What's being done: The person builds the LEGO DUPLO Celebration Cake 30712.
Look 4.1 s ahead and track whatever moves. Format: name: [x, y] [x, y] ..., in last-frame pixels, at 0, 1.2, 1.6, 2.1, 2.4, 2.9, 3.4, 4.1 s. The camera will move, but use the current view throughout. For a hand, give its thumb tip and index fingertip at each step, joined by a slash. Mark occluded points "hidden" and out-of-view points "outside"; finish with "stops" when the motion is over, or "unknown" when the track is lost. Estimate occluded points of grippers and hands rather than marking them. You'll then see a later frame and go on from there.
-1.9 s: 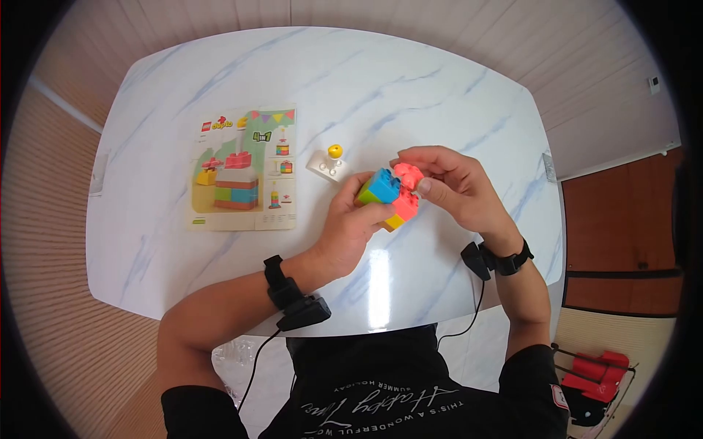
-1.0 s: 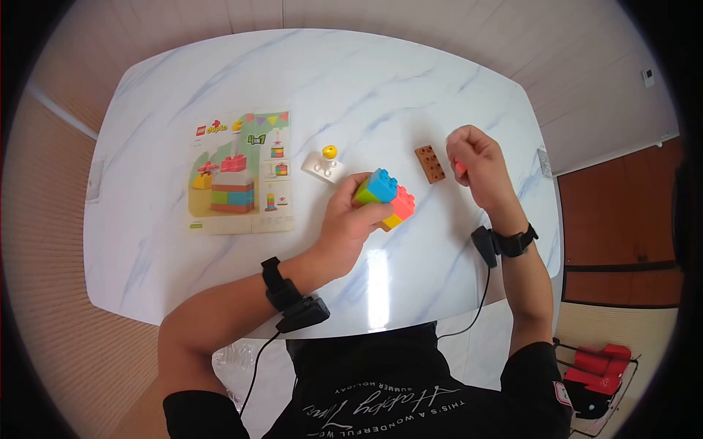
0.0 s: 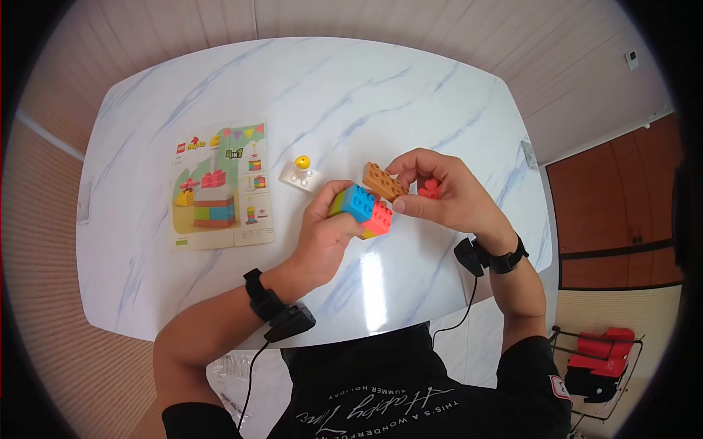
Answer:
pink DUPLO flower: [429, 189] [415, 216] [417, 218] [419, 215] [436, 193] [437, 184] [437, 177] [397, 149]
brown DUPLO plate: [384, 182] [375, 203] [374, 205] [377, 203] [394, 176] [381, 202] [376, 201] [376, 201]
right hand: [394, 204]/[392, 180] [381, 228]/[385, 199] [381, 231]/[386, 203] [385, 225]/[387, 196] [402, 201]/[404, 172] [386, 223]/[378, 191] [422, 153]/[419, 153] [408, 132]/[382, 136]

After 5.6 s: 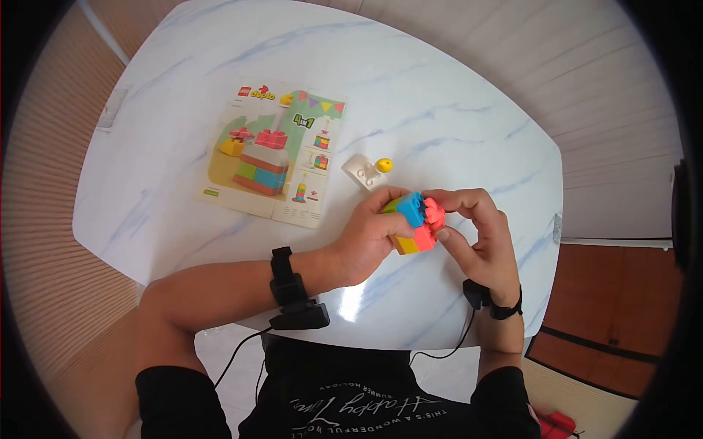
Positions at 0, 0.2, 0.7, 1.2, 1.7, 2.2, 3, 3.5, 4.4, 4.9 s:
pink DUPLO flower: [434, 213] [434, 215] [439, 215] [437, 202] [428, 204] [435, 205] [449, 204] stops
left hand: [406, 224]/[416, 197] [407, 226]/[416, 197] [408, 230]/[417, 197] [413, 230]/[417, 198] [410, 228]/[420, 200] [415, 226]/[422, 201] [420, 205]/[425, 195] stops
right hand: [438, 226]/[443, 206] [434, 229]/[435, 198] [438, 231]/[437, 201] [441, 217]/[440, 189] [428, 222]/[426, 191] [438, 223]/[438, 187] [461, 212]/[449, 191] [453, 219]/[448, 203] [453, 218]/[446, 198] [450, 221]/[443, 196]

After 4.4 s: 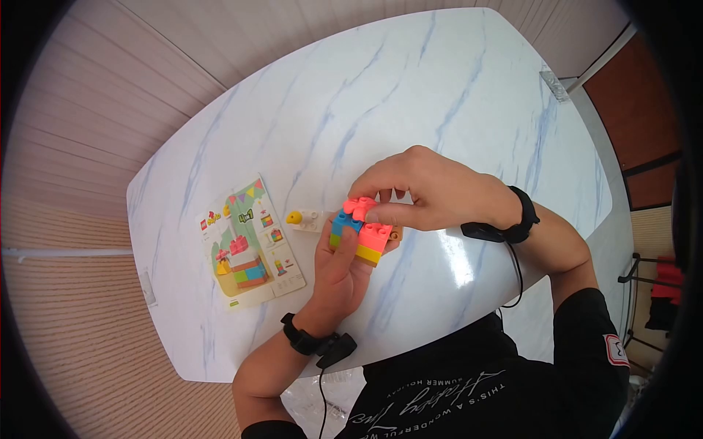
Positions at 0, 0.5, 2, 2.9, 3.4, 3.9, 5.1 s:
pink DUPLO flower: [359, 207] [361, 208] [358, 211] [356, 211] [361, 203] [366, 210] [371, 216]
right hand: [375, 214]/[359, 200] [377, 218]/[356, 200] [375, 224]/[347, 201] [373, 219]/[349, 201] [377, 212]/[344, 192] [379, 219]/[349, 207] [383, 227]/[364, 197]

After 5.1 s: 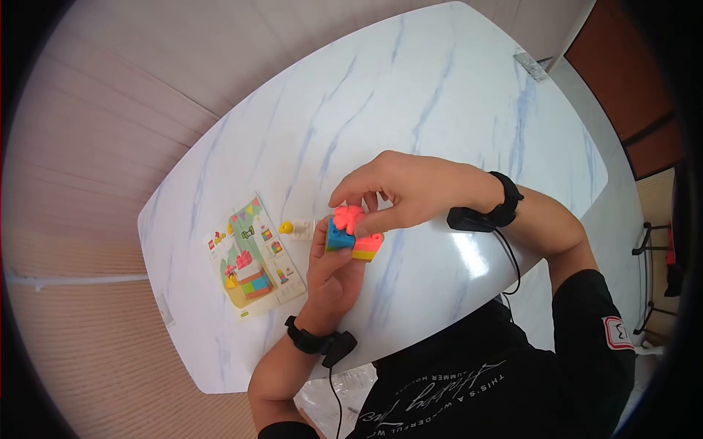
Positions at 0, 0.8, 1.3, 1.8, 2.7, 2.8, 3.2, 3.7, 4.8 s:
pink DUPLO flower: [348, 218] [362, 165] [375, 188] [378, 167] [368, 200] [369, 202] [371, 206] [375, 213] [340, 213]
brown DUPLO plate: [361, 231] [361, 231] [345, 219] [330, 206] [320, 227] [316, 227] [319, 229] [328, 229] [348, 228]
left hand: [346, 248]/[343, 204] [341, 254]/[340, 212] [335, 251]/[330, 214] [334, 238]/[331, 209] [330, 226]/[332, 203] [330, 226]/[334, 202] [329, 227]/[338, 204] [330, 229]/[340, 205] [338, 228]/[341, 204]
right hand: [359, 227]/[342, 203] [373, 174]/[356, 177] [365, 212]/[381, 198] [361, 186]/[344, 185] [356, 213]/[322, 207] [354, 220]/[322, 209] [353, 228]/[325, 216] [358, 235]/[326, 219] [332, 190]/[341, 214]

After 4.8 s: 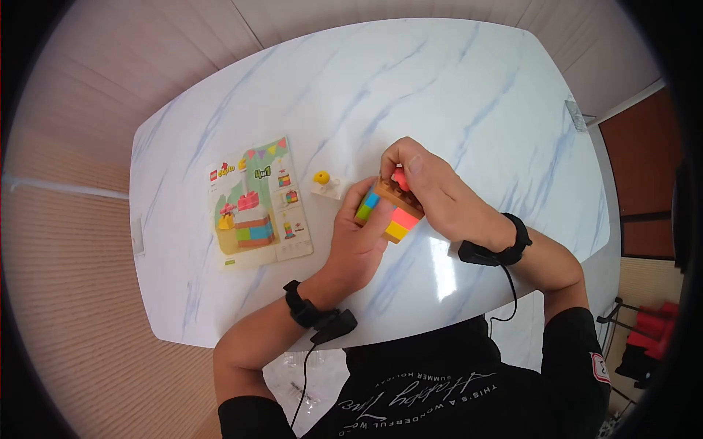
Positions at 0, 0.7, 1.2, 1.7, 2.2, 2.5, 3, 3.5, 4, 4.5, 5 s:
multicolored DUPLO brick stack: [388, 215] [386, 217] [385, 216] [382, 222] [386, 217] [400, 198] [439, 121] [414, 149] [388, 162] [375, 166] [375, 164]
pink DUPLO flower: [401, 179] [395, 184] [403, 185] [405, 191] [403, 188] [418, 171] [453, 111] [424, 137] [396, 147] [380, 152] [376, 148]
brown DUPLO plate: [398, 198] [397, 198] [395, 195] [394, 204] [397, 197] [410, 181] [445, 112] [420, 142] [393, 153] [378, 155] [376, 152]
left hand: [377, 196]/[383, 172] [377, 197]/[383, 173] [373, 194]/[382, 170] [372, 197]/[386, 174] [362, 193]/[386, 172] [379, 197]/[379, 164] [390, 203]/[395, 175] [389, 202]/[401, 185] [402, 213]/[415, 211] stops
right hand: [407, 152]/[395, 181] [402, 168]/[363, 159] [409, 156]/[375, 145] [415, 187]/[405, 171] [409, 218]/[391, 157] [415, 201]/[394, 133] [457, 128]/[442, 88] [430, 158]/[414, 114] [402, 171]/[390, 109] [387, 175]/[374, 111] [389, 179]/[377, 109]

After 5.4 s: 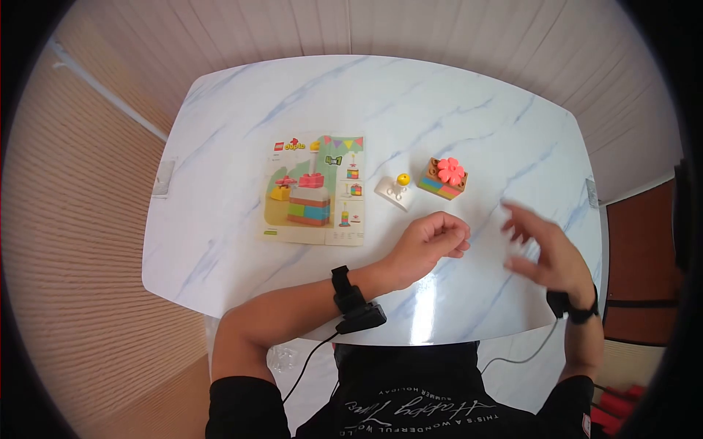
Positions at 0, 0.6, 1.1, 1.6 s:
left hand: [460, 229]/[467, 232] [468, 242]/[473, 244] [489, 293]/[493, 291] [482, 307]/[485, 305]
right hand: [507, 267]/[503, 207] [475, 352]/[473, 352] [477, 355]/[473, 347] [476, 353]/[473, 345]

